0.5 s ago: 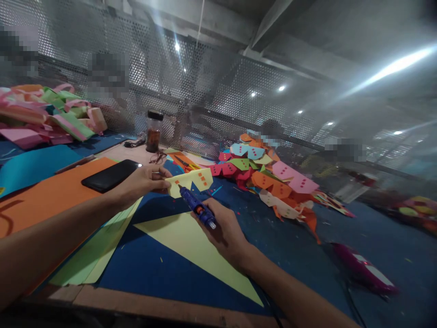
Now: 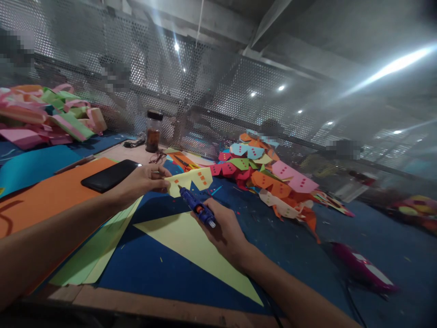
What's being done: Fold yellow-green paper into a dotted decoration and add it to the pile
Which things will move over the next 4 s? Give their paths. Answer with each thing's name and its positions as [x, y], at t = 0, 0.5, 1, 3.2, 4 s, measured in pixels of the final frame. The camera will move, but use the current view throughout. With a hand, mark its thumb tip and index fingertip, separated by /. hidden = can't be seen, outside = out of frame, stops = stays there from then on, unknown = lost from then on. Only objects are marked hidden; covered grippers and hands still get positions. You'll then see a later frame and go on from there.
yellow-green paper cutout with orange dots: [190, 180] [191, 180] [191, 180] [180, 167] [167, 155]
blue glue gun: [198, 207] [198, 206] [197, 206] [210, 198] [196, 195]
left hand: [176, 185]/[170, 178] [176, 185]/[170, 178] [176, 185]/[171, 178] [167, 173]/[161, 168] [156, 163]/[150, 158]
right hand: [199, 217]/[205, 219] [199, 218]/[206, 220] [199, 218]/[208, 220] [197, 203]/[205, 216] [187, 204]/[194, 210]

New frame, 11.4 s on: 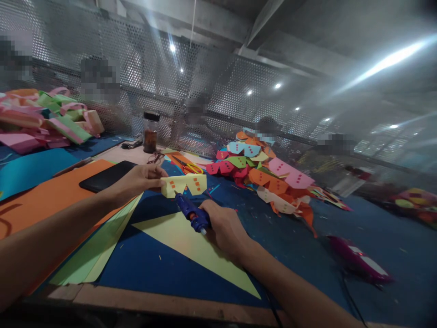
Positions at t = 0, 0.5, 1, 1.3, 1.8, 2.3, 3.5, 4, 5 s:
yellow-green paper cutout with orange dots: [184, 183] [184, 183] [184, 183] [184, 184] [182, 180] [171, 162] [165, 156] [165, 155] [183, 181]
blue glue gun: [193, 213] [192, 213] [193, 213] [193, 213] [197, 206] [207, 197] [187, 183] [187, 183] [196, 214]
left hand: [171, 184]/[167, 178] [171, 183]/[167, 179] [171, 184]/[167, 180] [171, 184]/[167, 179] [171, 181]/[165, 176] [158, 168]/[153, 164] [153, 163]/[149, 158] [154, 163]/[150, 159] [171, 182]/[165, 175]
right hand: [207, 225]/[199, 218] [208, 225]/[201, 219] [207, 225]/[201, 219] [207, 224]/[202, 218] [203, 220]/[200, 215] [197, 205]/[206, 212] [179, 189]/[185, 194] [180, 188]/[185, 193] [209, 226]/[199, 218]

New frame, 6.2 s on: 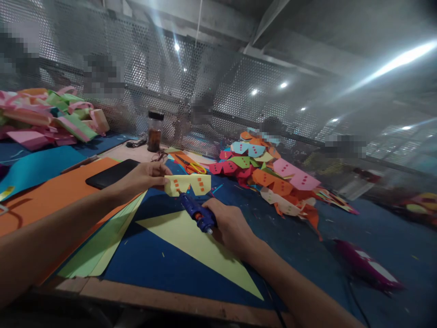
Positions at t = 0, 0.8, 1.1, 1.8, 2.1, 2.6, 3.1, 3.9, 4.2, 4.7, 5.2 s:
yellow-green paper cutout with orange dots: [188, 183] [188, 183] [188, 183] [188, 183] [188, 183] [188, 184] [185, 178] [184, 181] [185, 182] [190, 190] [206, 196]
blue glue gun: [199, 212] [199, 213] [198, 215] [199, 211] [199, 211] [198, 213] [208, 204] [244, 220] [242, 224] [245, 233] [245, 233]
left hand: [176, 183]/[171, 176] [175, 183]/[171, 176] [176, 182]/[171, 177] [175, 182]/[170, 176] [175, 183]/[171, 176] [176, 183]/[171, 176] [173, 179]/[168, 172] [171, 178]/[167, 172] [172, 180]/[168, 174] [178, 184]/[174, 180] [196, 187]/[191, 182]
right hand: [211, 224]/[201, 213] [212, 225]/[202, 214] [211, 226]/[200, 217] [211, 223]/[202, 213] [211, 224]/[202, 214] [212, 225]/[201, 215] [215, 212]/[208, 204] [237, 223]/[239, 213] [240, 230]/[239, 217] [239, 210]/[235, 200] [228, 192]/[223, 192]

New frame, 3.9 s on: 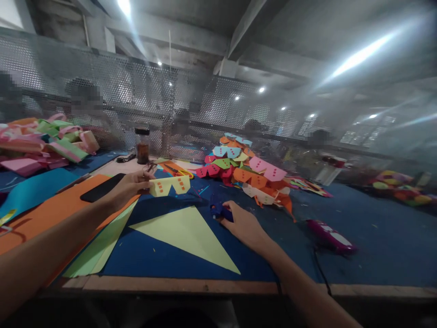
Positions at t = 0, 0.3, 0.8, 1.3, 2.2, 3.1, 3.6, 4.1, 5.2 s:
yellow-green paper cutout with orange dots: [170, 185] [171, 186] [175, 192] [188, 195] [189, 200] [191, 198] [189, 199] stops
left hand: [158, 183]/[155, 179] [159, 185]/[156, 181] [164, 188]/[161, 185] [178, 188]/[175, 185] [179, 193]/[174, 196] [179, 196]/[173, 199] [180, 201]/[182, 197] [180, 202]/[179, 200] [176, 198]/[178, 197]
right hand: [220, 216]/[222, 207] [223, 221]/[223, 211] [217, 203]/[215, 196] [206, 189]/[202, 190] [207, 192]/[202, 193] stops

